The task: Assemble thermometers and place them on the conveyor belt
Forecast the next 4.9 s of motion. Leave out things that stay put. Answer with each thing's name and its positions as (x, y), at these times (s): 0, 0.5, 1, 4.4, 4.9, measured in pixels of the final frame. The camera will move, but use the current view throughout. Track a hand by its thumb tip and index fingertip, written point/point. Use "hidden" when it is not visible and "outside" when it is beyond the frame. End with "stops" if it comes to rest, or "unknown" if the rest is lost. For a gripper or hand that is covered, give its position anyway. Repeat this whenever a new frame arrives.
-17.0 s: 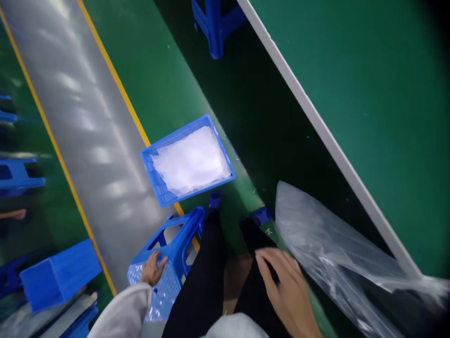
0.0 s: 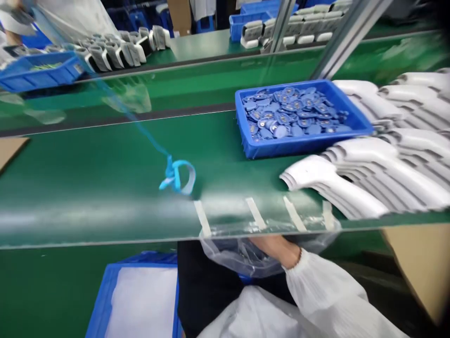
light blue anti-static wrist strap with coiled cord: (177, 177) (177, 177) (177, 177) (201, 161) (195, 155)
right hand: (235, 226)/(237, 219) (243, 233)/(234, 232) (205, 246)/(193, 248) (178, 179)/(188, 187) (209, 190)/(217, 208)

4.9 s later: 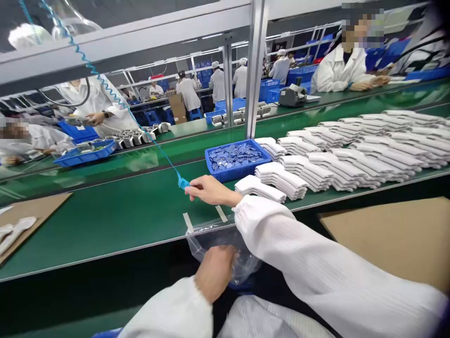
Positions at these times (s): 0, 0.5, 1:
light blue anti-static wrist strap with coiled cord: (184, 184) (211, 180) (200, 179)
left hand: (230, 255)/(233, 263) (231, 254)/(237, 253) (210, 213)/(209, 212)
right hand: (185, 191)/(191, 202) (206, 185)/(206, 193) (207, 198)/(204, 203)

